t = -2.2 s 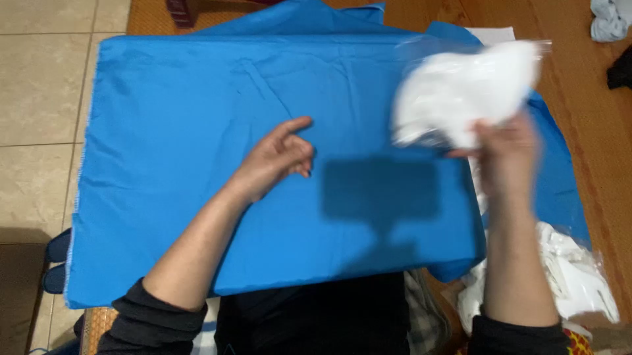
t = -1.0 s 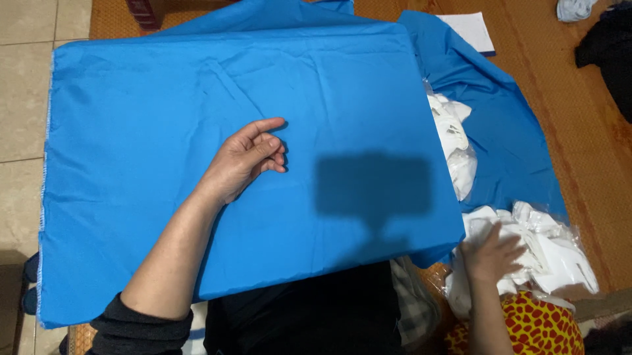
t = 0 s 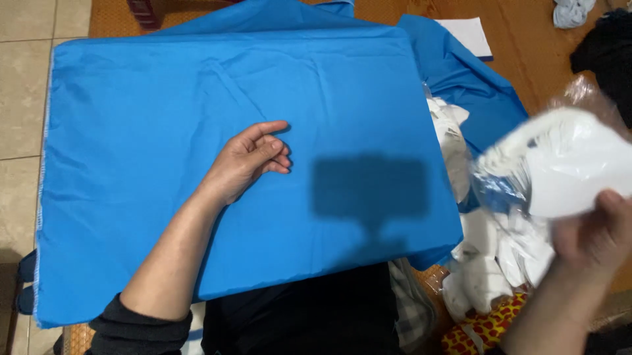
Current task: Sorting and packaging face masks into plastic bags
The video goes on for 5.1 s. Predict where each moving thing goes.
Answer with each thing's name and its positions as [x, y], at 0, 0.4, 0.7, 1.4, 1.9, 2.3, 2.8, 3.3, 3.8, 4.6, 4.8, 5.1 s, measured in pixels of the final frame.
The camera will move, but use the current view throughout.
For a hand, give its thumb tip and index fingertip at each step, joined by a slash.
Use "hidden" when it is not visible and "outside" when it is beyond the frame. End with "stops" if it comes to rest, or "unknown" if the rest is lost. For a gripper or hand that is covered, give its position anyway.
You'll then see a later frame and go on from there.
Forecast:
clear plastic bag: [553, 158] [322, 105] [274, 112] [223, 101] [233, 84] [181, 64] [174, 111] [147, 92] [148, 100] stops
stack of white face masks: [563, 163] [317, 104] [261, 112] [230, 133] [238, 130] [237, 153] [363, 89] stops
left hand: [280, 143]/[289, 126] [251, 97]/[277, 84] [224, 81]/[236, 73] [146, 89]/[157, 82] [178, 108]/[144, 52] [130, 80]/[136, 74] [142, 102]/[77, 68] [207, 133]/[200, 94] [256, 127]/[261, 105] [258, 130]/[263, 112] [260, 131]/[265, 113] [263, 131]/[266, 112]
right hand: [603, 196]/[612, 142] [369, 103]/[364, 77] [319, 109]/[320, 78] [261, 158]/[264, 109] [274, 146]/[278, 108] [275, 149]/[276, 99] [402, 80]/[428, 52] [402, 78]/[414, 66] [406, 79]/[412, 66] [399, 81]/[404, 80] [405, 81]/[406, 81] [403, 73]/[404, 77]

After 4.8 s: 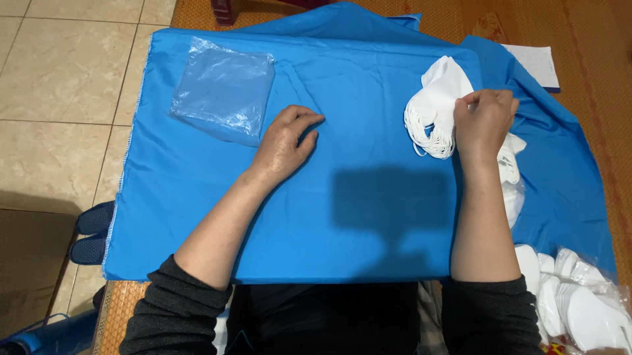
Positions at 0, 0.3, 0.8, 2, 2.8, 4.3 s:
white face mask: [441, 94] [441, 91] [357, 123] stops
left hand: [315, 133]/[323, 116] [319, 133]/[324, 115] [322, 137]/[328, 110] [306, 121]/[306, 107] stops
right hand: [465, 102]/[467, 102] [468, 94]/[469, 99] [374, 125]/[380, 126] [468, 107]/[482, 87] [466, 110]/[472, 105] [461, 108]/[473, 100]

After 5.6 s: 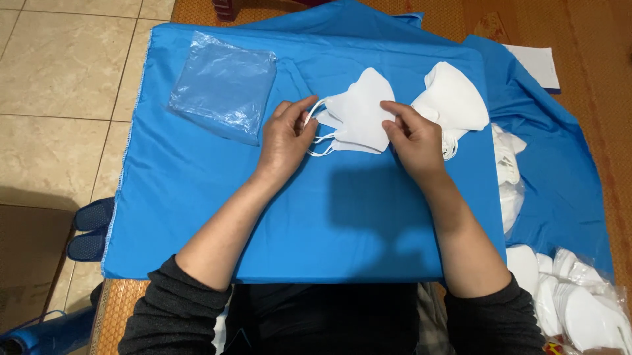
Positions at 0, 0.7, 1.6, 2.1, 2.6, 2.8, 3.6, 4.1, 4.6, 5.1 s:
white face mask: [454, 97] [454, 97] [454, 97] [445, 95] [411, 105] [370, 114] [361, 117] stops
left hand: [312, 122]/[313, 98] [305, 129]/[309, 109] [311, 123]/[311, 104] [310, 125]/[313, 109] [346, 138]/[334, 86] [350, 148]/[343, 100] [311, 124]/[316, 104] stops
right hand: [387, 121]/[384, 105] [378, 127]/[372, 116] [466, 110]/[486, 92] [466, 106]/[473, 104] [437, 118]/[442, 94] [395, 123]/[391, 108] [389, 117]/[383, 105] [379, 121]/[375, 112] [457, 98]/[466, 81] [467, 110]/[484, 103]

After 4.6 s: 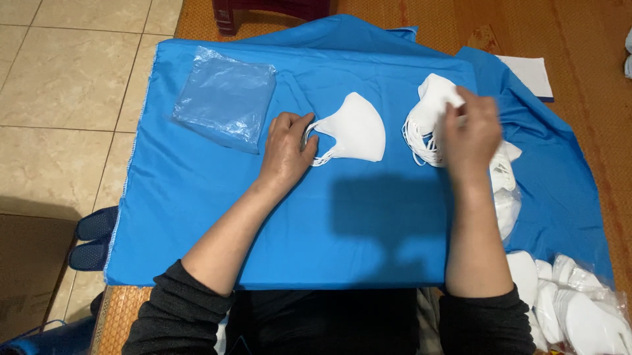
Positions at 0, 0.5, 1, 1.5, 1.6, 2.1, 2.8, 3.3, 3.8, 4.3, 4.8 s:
white face mask: [436, 105] [436, 105] [442, 105] [444, 99] [438, 95] [365, 118] [355, 126] stops
left hand: [312, 137]/[311, 116] [312, 136]/[312, 117] [312, 137]/[312, 117] [314, 136]/[311, 113] [317, 131]/[313, 108] [342, 146]/[337, 109] [308, 132]/[313, 111] [312, 136]/[309, 116] [310, 130]/[307, 110] [310, 132]/[309, 114] [310, 133]/[309, 115]
right hand: [450, 106]/[458, 90] [461, 117]/[477, 110] [462, 116]/[470, 114] [477, 110]/[477, 108] [467, 107]/[476, 104] [388, 125]/[397, 112] [383, 130]/[374, 119] [411, 117]/[404, 110] [459, 117]/[472, 106] [457, 118]/[469, 115] [458, 118]/[473, 101]

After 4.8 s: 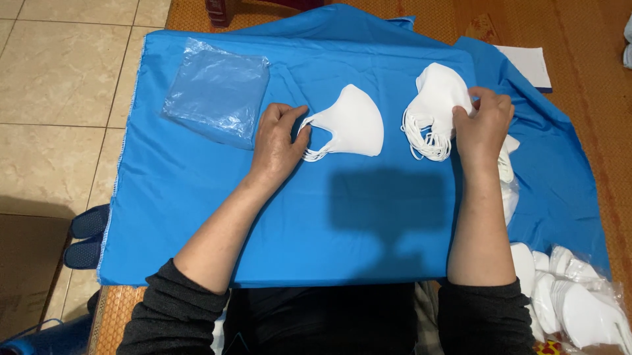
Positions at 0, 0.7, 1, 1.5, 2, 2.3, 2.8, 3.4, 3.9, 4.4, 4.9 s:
white face mask: [441, 99] [442, 98] [419, 110] [353, 113] [346, 122] [350, 119] [350, 119] [350, 119] [350, 119] hidden hidden
white face mask: hidden hidden [442, 98] [442, 98] [442, 98] [442, 98] [442, 98] [439, 98] [378, 118] [357, 114] [350, 119]
left hand: [306, 127]/[305, 109] [307, 127]/[304, 105] [331, 138]/[321, 94] [308, 123]/[304, 91] [304, 130]/[307, 109] [307, 131]/[303, 111] [306, 126]/[303, 109] [307, 128]/[304, 110] [353, 167]/[336, 101] [311, 121]/[306, 88] [304, 123]/[308, 101]
right hand: [457, 111]/[473, 93] [473, 98]/[476, 93] [444, 102]/[443, 95] [383, 121]/[392, 88] [375, 126]/[364, 111] [384, 117]/[379, 106] [459, 108]/[473, 101] [461, 109]/[466, 111] [402, 122]/[415, 118] [388, 118]/[386, 109] [378, 122]/[373, 109]

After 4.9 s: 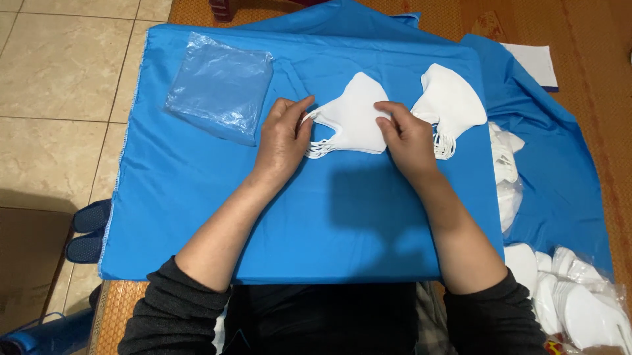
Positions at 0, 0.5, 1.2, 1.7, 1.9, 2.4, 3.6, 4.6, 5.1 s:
white face mask: [452, 98] [452, 98] [452, 98] [445, 98] [442, 96] [375, 111] [353, 119] stops
left hand: [307, 120]/[312, 97] [310, 130]/[308, 109] [310, 124]/[307, 101] [311, 125]/[308, 106] [311, 125]/[309, 106] [357, 161]/[349, 111] [310, 129]/[312, 108] stops
right hand: [382, 119]/[377, 106] [384, 121]/[382, 110] [460, 109]/[475, 99] [459, 110]/[466, 111] [467, 103]/[471, 105] [395, 122]/[407, 114] [376, 124]/[370, 113] [459, 110]/[472, 103] [461, 109]/[470, 106]

